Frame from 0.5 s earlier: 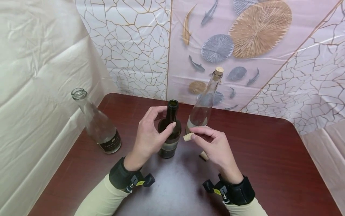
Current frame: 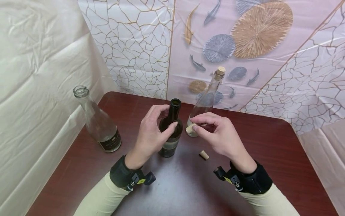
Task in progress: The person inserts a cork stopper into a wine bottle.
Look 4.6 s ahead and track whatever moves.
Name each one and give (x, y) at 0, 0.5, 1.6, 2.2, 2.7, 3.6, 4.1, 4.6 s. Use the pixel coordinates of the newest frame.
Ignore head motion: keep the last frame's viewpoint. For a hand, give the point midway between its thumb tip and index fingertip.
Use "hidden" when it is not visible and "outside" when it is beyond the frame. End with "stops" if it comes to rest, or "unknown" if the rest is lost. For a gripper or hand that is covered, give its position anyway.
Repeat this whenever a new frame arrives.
beige cork stopper: (190, 128) (188, 123) (184, 108) (180, 99) (175, 98) (174, 101) stops
right hand: (195, 125) (192, 119) (188, 103) (184, 94) (178, 93) (177, 97) stops

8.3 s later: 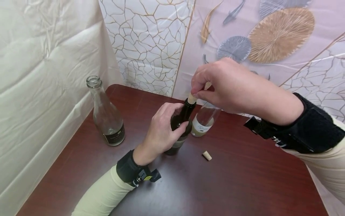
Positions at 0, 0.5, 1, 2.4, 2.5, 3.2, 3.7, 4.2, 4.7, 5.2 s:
dark green wine bottle: (180, 128) (183, 134) (183, 134) (185, 123) (184, 121) stops
beige cork stopper: (192, 98) (196, 100) (207, 85) stops
left hand: (189, 114) (190, 116) (190, 117) (188, 106) (188, 104) (174, 115) (163, 132) (164, 135) (166, 138) (167, 139)
right hand: (199, 95) (202, 97) (221, 124) (233, 127) (233, 127) (220, 132) (214, 136) (213, 152) stops

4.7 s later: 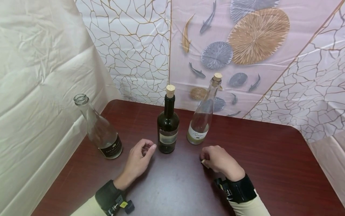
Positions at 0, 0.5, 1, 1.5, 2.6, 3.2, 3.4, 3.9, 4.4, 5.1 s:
beige cork stopper: (205, 163) (204, 162) (194, 146) (194, 143) (190, 143) (186, 140) (187, 141) (190, 145) stops
left hand: (158, 146) (160, 147) (169, 151) (190, 146) (190, 146) (185, 141) (185, 142) (188, 145) (190, 146) (183, 145)
right hand: (207, 161) (206, 158) (199, 145) (201, 143) (198, 144) (204, 140) (201, 141) (196, 144) stops

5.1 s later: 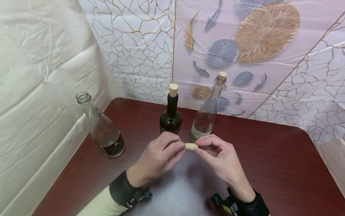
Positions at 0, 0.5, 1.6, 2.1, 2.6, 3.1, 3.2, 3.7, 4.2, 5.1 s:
clear glass bottle with black label: (103, 128) (103, 128) (104, 129) (107, 132) (113, 136) (119, 139) (120, 140) (126, 143) (132, 146) (144, 152)
left hand: (186, 146) (132, 125) (98, 108) (102, 111) (108, 115) (114, 119) (115, 120) (121, 123) (129, 126) (143, 132)

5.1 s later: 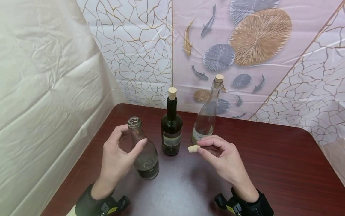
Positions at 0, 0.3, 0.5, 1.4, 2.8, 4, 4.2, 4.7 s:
beige cork stopper: (194, 149) (193, 149) (194, 149) (195, 149) (191, 152) (187, 139) (186, 136) (184, 131)
clear glass bottle with black label: (144, 153) (149, 155) (152, 156) (165, 159) (173, 161) (170, 160) stops
left hand: (144, 134) (150, 136) (153, 137) (170, 141) (180, 144) stops
right hand: (201, 146) (201, 146) (201, 146) (202, 145) (198, 149) (192, 136) (191, 133) (189, 127)

